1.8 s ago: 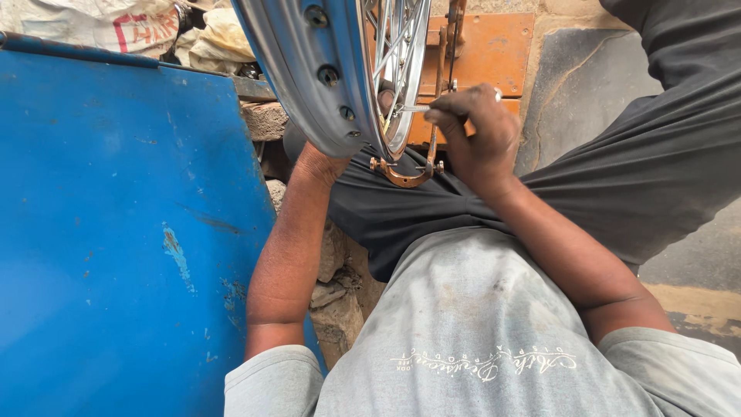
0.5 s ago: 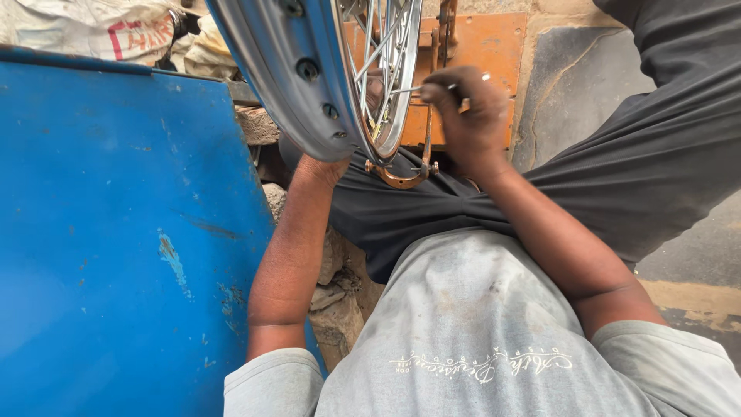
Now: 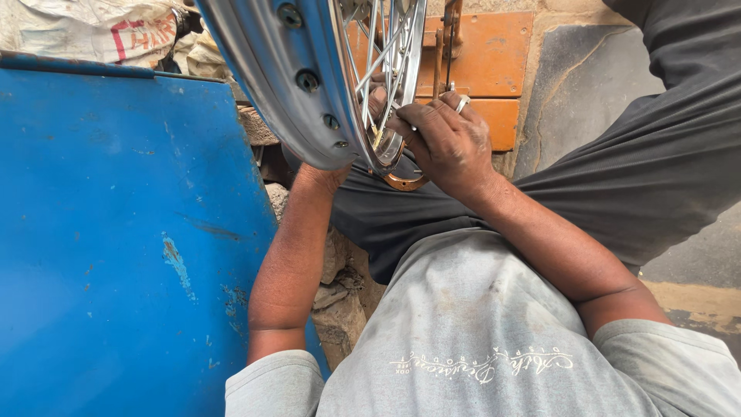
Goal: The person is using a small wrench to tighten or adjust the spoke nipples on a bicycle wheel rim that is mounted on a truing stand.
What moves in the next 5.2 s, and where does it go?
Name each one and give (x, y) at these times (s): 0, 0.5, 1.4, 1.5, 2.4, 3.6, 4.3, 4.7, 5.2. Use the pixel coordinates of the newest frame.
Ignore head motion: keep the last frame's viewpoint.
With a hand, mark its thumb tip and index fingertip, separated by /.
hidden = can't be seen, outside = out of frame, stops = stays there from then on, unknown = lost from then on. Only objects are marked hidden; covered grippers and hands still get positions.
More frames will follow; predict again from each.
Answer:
small silver spoke wrench: (408, 122) (418, 106) (421, 96) (430, 91) (412, 98) (391, 122) (402, 112) (425, 85) (420, 98)
right hand: (395, 123)/(408, 114) (409, 112)/(416, 108) (440, 74)/(427, 86) (450, 75)/(441, 85) (420, 96)/(428, 94) (395, 128)/(401, 121) (411, 112)/(411, 114) (448, 64)/(437, 73) (429, 86)/(420, 92)

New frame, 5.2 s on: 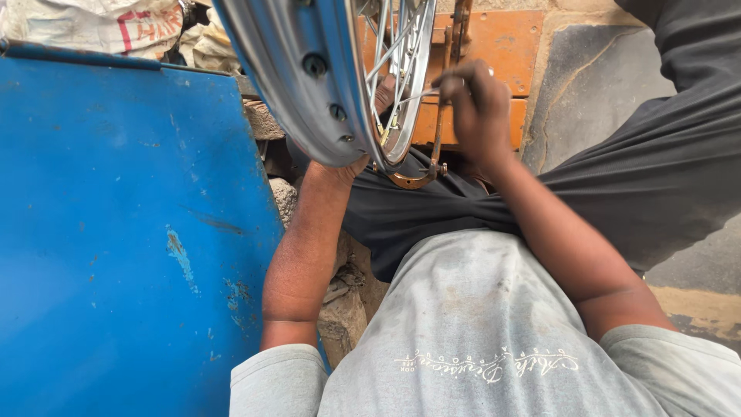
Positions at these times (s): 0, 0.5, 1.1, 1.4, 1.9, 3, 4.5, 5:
small silver spoke wrench: (426, 94) (399, 118) (412, 105) (419, 88) (403, 116) (413, 101) (412, 110) (418, 104)
right hand: (435, 82)/(426, 88) (405, 122)/(413, 118) (420, 104)/(419, 106) (433, 71)/(426, 77) (423, 106)/(422, 104) (424, 105)/(428, 99) (430, 109)/(431, 105) (432, 98)/(440, 102)

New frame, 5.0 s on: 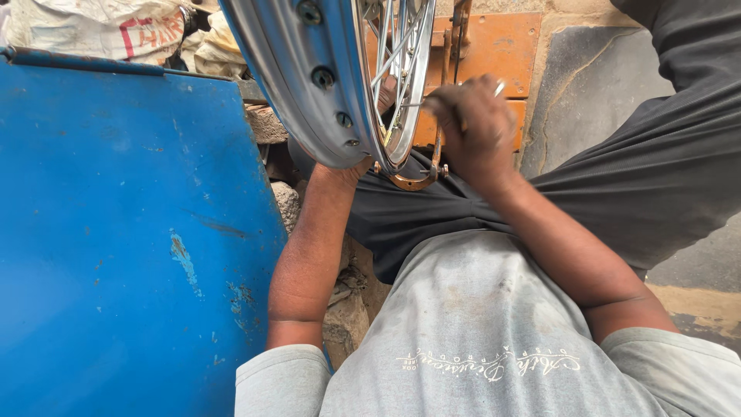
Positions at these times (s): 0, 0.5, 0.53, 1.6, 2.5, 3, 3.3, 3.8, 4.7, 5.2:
small silver spoke wrench: (419, 105) (437, 88) (442, 85) (398, 119) (420, 90) (400, 118) (429, 85) (425, 94) (423, 86) (424, 97)
right hand: (433, 99)/(441, 103) (455, 72)/(447, 79) (466, 68)/(459, 74) (417, 112)/(414, 114) (434, 79)/(427, 84) (427, 112)/(415, 111) (449, 72)/(441, 78) (437, 84)/(428, 85) (446, 72)/(437, 77) (436, 89)/(426, 92)

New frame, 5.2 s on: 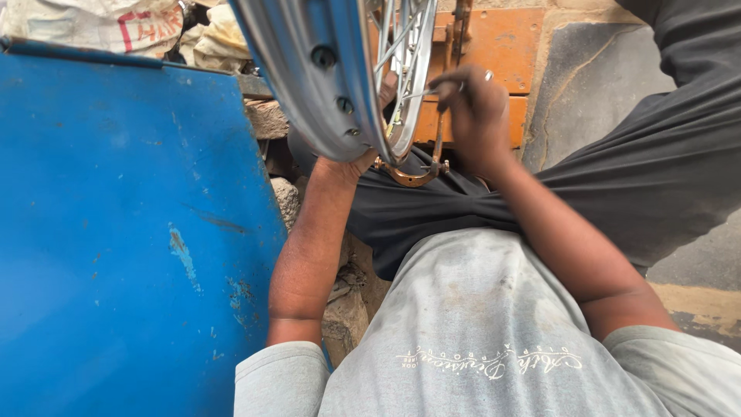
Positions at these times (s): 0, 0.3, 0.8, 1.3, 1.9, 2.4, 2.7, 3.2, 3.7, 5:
small silver spoke wrench: (424, 93) (449, 68) (422, 86) (407, 107) (419, 95) (413, 101) (424, 90) (416, 99) stops
right hand: (436, 84)/(426, 88) (470, 61)/(465, 67) (437, 74)/(429, 81) (427, 105)/(420, 101) (431, 91)/(437, 89) (420, 111)/(426, 106) (442, 82)/(434, 86) (435, 102)/(436, 100) (428, 99)/(438, 100) (438, 86)/(434, 89)

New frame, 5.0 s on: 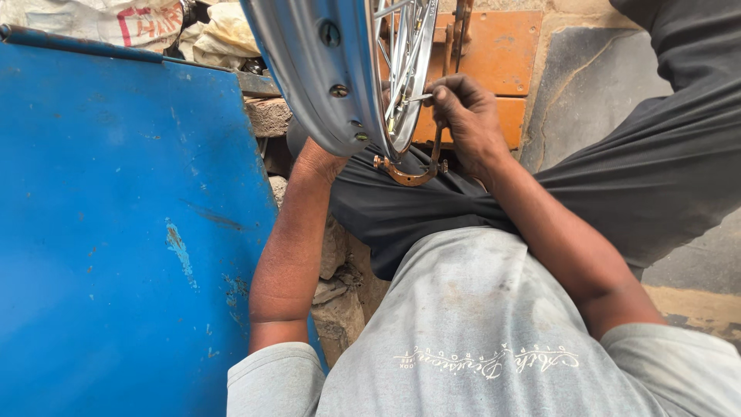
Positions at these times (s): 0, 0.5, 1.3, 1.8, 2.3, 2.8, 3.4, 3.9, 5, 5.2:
small silver spoke wrench: (423, 97) (424, 107) (418, 108) (449, 86) (425, 96) (423, 114) (432, 87) (418, 99) (427, 93) (421, 112)
chrome spoked wheel: (351, 64) (349, 66) (343, 63) (344, 62) (328, 53) (331, 50) (343, 48) (342, 49) stops
left hand: (371, 100)/(372, 83) (373, 100)/(371, 82) (386, 103)/(380, 91) (402, 106)/(396, 95) (392, 97)/(391, 88) (392, 102)/(387, 101) (387, 103)/(385, 92) (390, 98)/(385, 94) (391, 98)/(386, 91) (393, 99)/(388, 99)
right hand: (441, 88)/(437, 90) (431, 113)/(444, 112) (433, 110)/(439, 109) (475, 74)/(478, 79) (432, 103)/(443, 100) (428, 127)/(442, 118) (456, 83)/(451, 84) (431, 90)/(429, 92) (446, 86)/(444, 84) (439, 111)/(441, 111)

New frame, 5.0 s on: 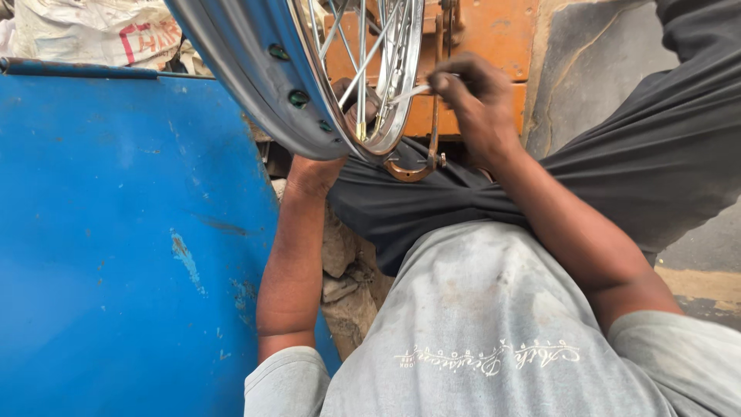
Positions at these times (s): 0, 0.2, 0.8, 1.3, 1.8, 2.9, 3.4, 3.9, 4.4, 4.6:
small silver spoke wrench: (412, 93) (405, 113) (403, 110) (418, 94) (399, 118) (413, 91) (401, 120) (394, 114) (416, 102) (397, 121)
left hand: (374, 103)/(370, 95) (377, 103)/(373, 103) (372, 102)/(369, 97) (368, 102)/(366, 94) (374, 111)/(368, 96) (362, 117)/(354, 95) (372, 111)/(367, 90) stops
right hand: (431, 83)/(429, 82) (423, 111)/(425, 110) (422, 102)/(425, 98) (431, 87)/(435, 84) (411, 127)/(418, 117) (432, 88)/(428, 83) (408, 138)/(412, 122) (422, 124)/(404, 114) (426, 102)/(435, 95) (406, 133)/(411, 123)

